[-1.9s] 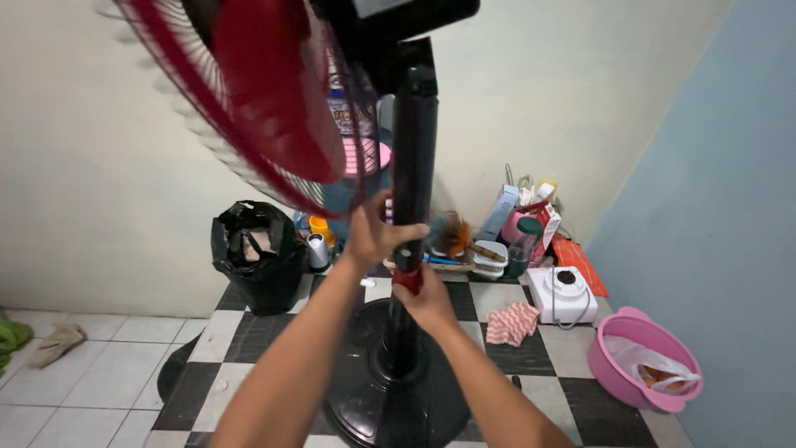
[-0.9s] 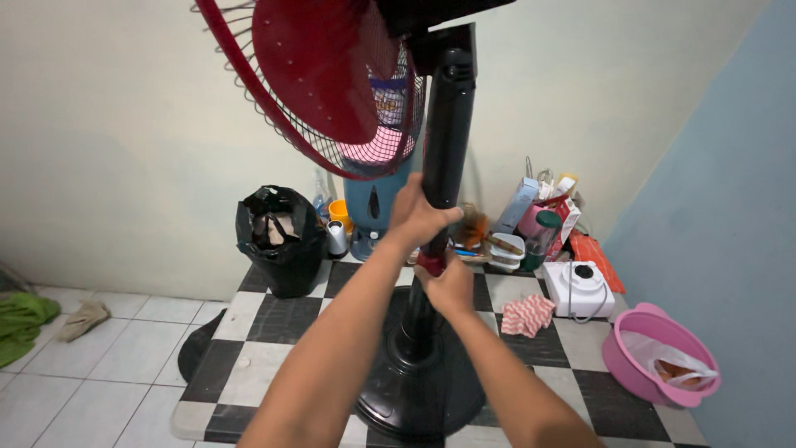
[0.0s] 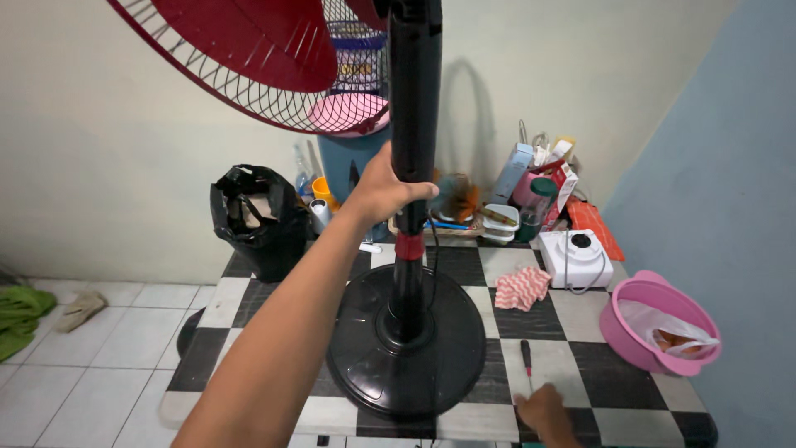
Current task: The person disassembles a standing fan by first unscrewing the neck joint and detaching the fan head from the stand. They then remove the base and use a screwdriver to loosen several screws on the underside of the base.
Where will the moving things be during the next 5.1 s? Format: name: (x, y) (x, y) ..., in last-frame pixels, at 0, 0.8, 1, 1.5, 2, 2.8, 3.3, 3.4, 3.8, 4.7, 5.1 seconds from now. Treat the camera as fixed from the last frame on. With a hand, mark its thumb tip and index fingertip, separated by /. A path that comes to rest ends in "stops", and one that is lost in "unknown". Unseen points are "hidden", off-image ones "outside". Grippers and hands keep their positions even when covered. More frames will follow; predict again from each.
red and black fan head with control column: (317, 44) (311, 53) (319, 59) (319, 59) (319, 59) (329, 74) (327, 77) stops
screwdriver with black and red handle: (529, 370) (544, 265) (523, 259) (487, 284) (489, 274) (481, 267) (480, 263) (480, 261) (474, 265) (480, 269) (487, 274)
left hand: (434, 195)/(418, 149) (424, 191)/(390, 143) (370, 200)/(353, 189) (421, 252)/(426, 250) (396, 208)/(391, 219) (438, 185)/(422, 163) (439, 189)/(429, 171) (439, 189)/(429, 172) (438, 191)/(428, 174) stops
right hand: (516, 395)/(546, 392) (509, 277)/(516, 276) (486, 259)/(494, 257) (515, 289)/(491, 280) (517, 292)/(499, 282) (514, 284)/(496, 276) (510, 282)/(506, 271) (511, 280)/(507, 268) (509, 277)/(502, 265) (505, 274)/(488, 257) (501, 279)/(487, 258)

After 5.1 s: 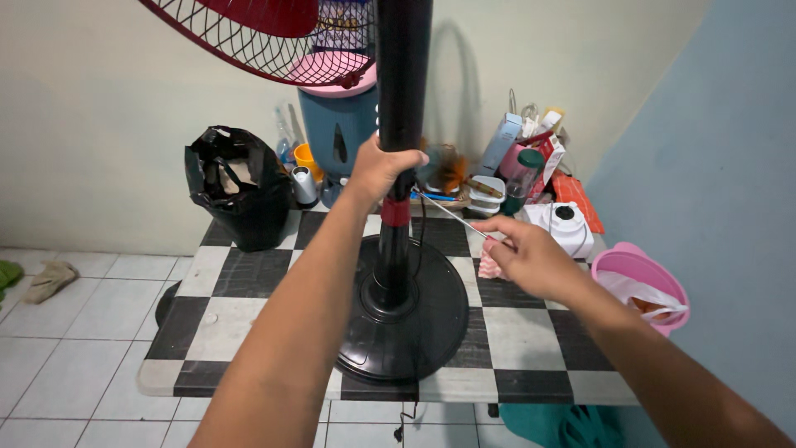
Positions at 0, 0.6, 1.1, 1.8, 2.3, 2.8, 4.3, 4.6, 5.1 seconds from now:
red and black fan head with control column: (306, 19) (303, 5) outside outside outside outside outside stops
right hand: (489, 248)/(476, 227) (492, 243)/(472, 232) (494, 244)/(479, 226) (488, 253)/(469, 230) (501, 250)/(500, 258) (500, 248)/(503, 250) (501, 255)/(508, 242) stops

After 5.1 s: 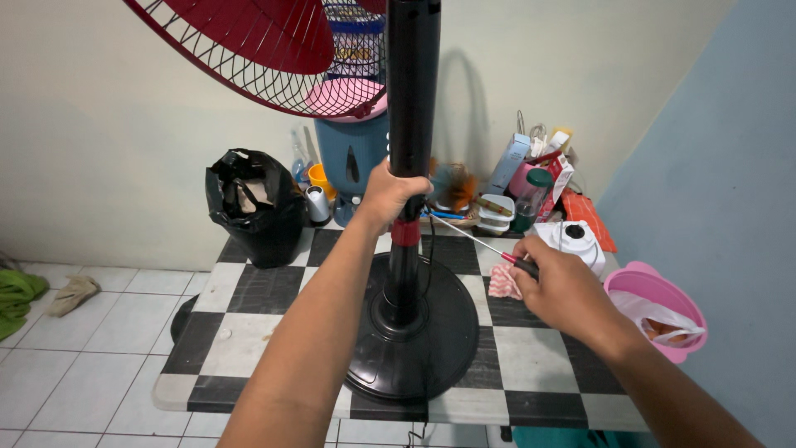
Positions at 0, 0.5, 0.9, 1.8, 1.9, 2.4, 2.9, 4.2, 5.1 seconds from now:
red and black fan head with control column: (318, 35) (319, 37) (317, 37) (322, 61) (322, 63) (327, 71) (331, 62) (316, 37) (316, 32)
screwdriver with black and red handle: (500, 253) (503, 250) (503, 251) (521, 375) (518, 378) (513, 359) hidden (487, 292) (487, 292)
left hand: (428, 188)/(420, 168) (428, 187)/(419, 167) (427, 189)/(421, 168) (426, 188)/(420, 169) (426, 188)/(419, 170) (429, 188)/(423, 171) (432, 191)/(426, 170) (439, 173)/(435, 156) (439, 171)/(430, 153)
right hand: (513, 271)/(519, 257) (519, 267)/(521, 253) (518, 267)/(522, 251) (520, 388)/(529, 388) (515, 392)/(525, 390) (505, 361)/(518, 355) (397, 251)/(415, 233) (394, 231)/(413, 227) (401, 244)/(407, 228)

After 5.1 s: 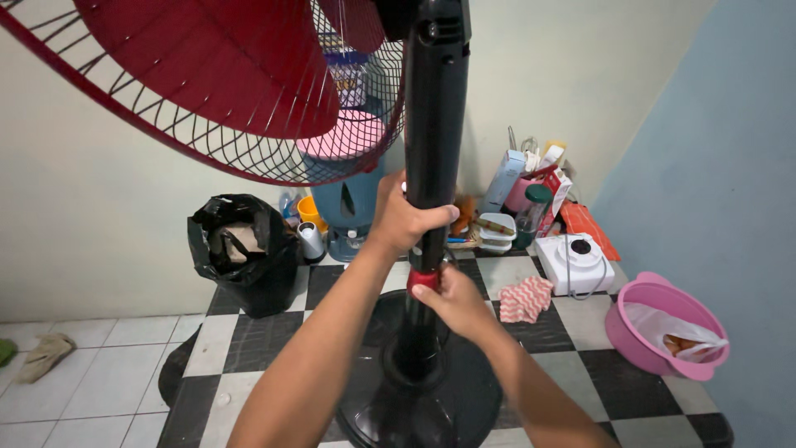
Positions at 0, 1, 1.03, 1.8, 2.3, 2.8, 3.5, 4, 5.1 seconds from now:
red and black fan head with control column: (305, 68) (307, 67) (307, 67) (283, 56) (262, 46) (300, 36) outside outside (542, 154)
black power cord: (445, 334) (445, 334) (445, 334) (445, 334) (445, 334) (445, 334) (445, 334) (445, 334) (365, 308)
left hand: (455, 211)/(442, 191) (455, 209)/(440, 186) (455, 209)/(440, 186) (453, 188)/(438, 170) (439, 177)/(431, 166) (454, 185)/(438, 166) (488, 195)/(474, 165) (536, 218)/(510, 191) (373, 315)/(366, 317)
right hand: (412, 288)/(416, 267) (415, 301)/(429, 269) (416, 303)/(428, 270) (411, 306)/(426, 278) (411, 303)/(422, 273) (458, 285)/(460, 286) (455, 82)/(489, 58) (500, 110)/(519, 94) (555, 236)/(548, 225)

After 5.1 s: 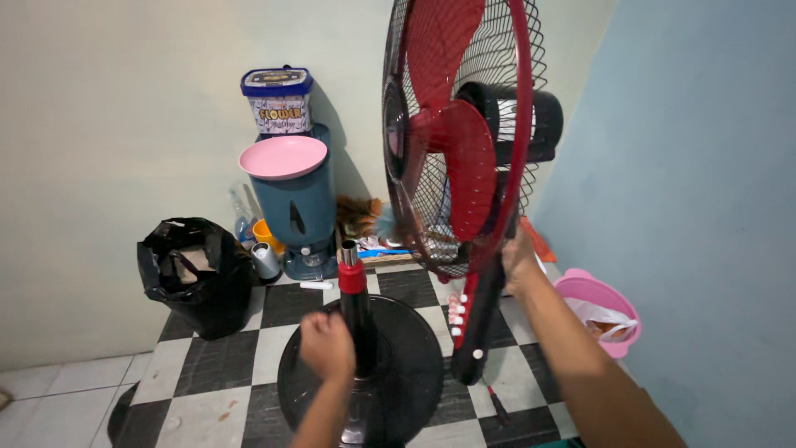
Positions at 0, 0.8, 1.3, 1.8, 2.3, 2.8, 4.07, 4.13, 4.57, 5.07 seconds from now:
red and black fan head with control column: (470, 162) (455, 157) (471, 160) (488, 166) (489, 177) (487, 191) (511, 197) (509, 193) (508, 208) (523, 205)
black power cord: (326, 311) (372, 371) (392, 301) (408, 278) (422, 327) (416, 342) (418, 442) (418, 416) (427, 389) (376, 242)
left hand: (334, 317)/(327, 320) (379, 370)/(373, 386) (391, 304)/(397, 296) (418, 286)/(421, 278) (430, 333)/(432, 328) (419, 351)/(415, 343) (393, 424)/(394, 436) (397, 423)/(398, 436) (403, 335)/(405, 346) (381, 247)/(388, 264)
right hand: (486, 231)/(482, 223) (462, 240)/(457, 232) (485, 248)/(474, 242) (499, 252)/(486, 244) (504, 266)/(495, 251) (498, 284)/(497, 274) (530, 277)/(524, 288) (524, 281)/(531, 295) (508, 298)/(538, 310) (535, 279)/(529, 291)

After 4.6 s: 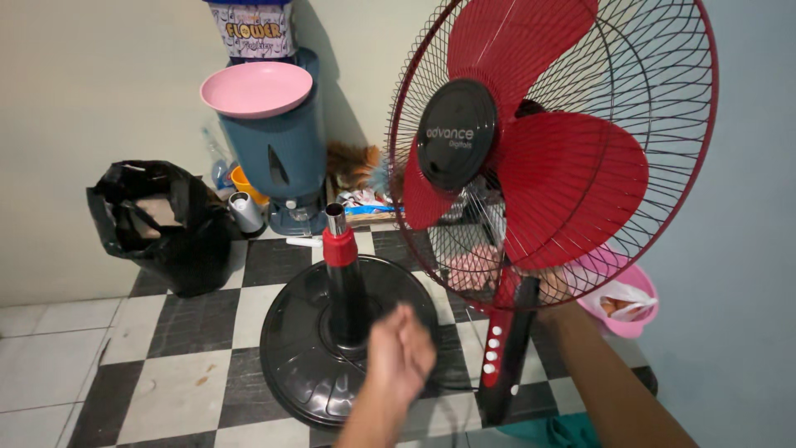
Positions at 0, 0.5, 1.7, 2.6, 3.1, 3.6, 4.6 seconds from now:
red and black fan head with control column: (522, 168) (538, 165) (529, 172) (492, 188) (494, 184) (483, 184) (479, 180)
black power cord: (429, 380) (370, 210) (379, 356) (316, 287) (269, 294) (283, 306) (279, 309)
left hand: (400, 309)/(401, 322) (377, 210)/(385, 230) (335, 331)/(339, 344) (311, 296)/(313, 302) (262, 312)/(279, 324) (277, 324)/(258, 321) (284, 243)/(283, 242)
right hand: (515, 268)/(546, 283) (543, 247)/(536, 260) (518, 270)/(513, 265) (469, 269)/(455, 256) (477, 280)/(463, 271) (473, 283)/(457, 271) (467, 280)/(452, 268)

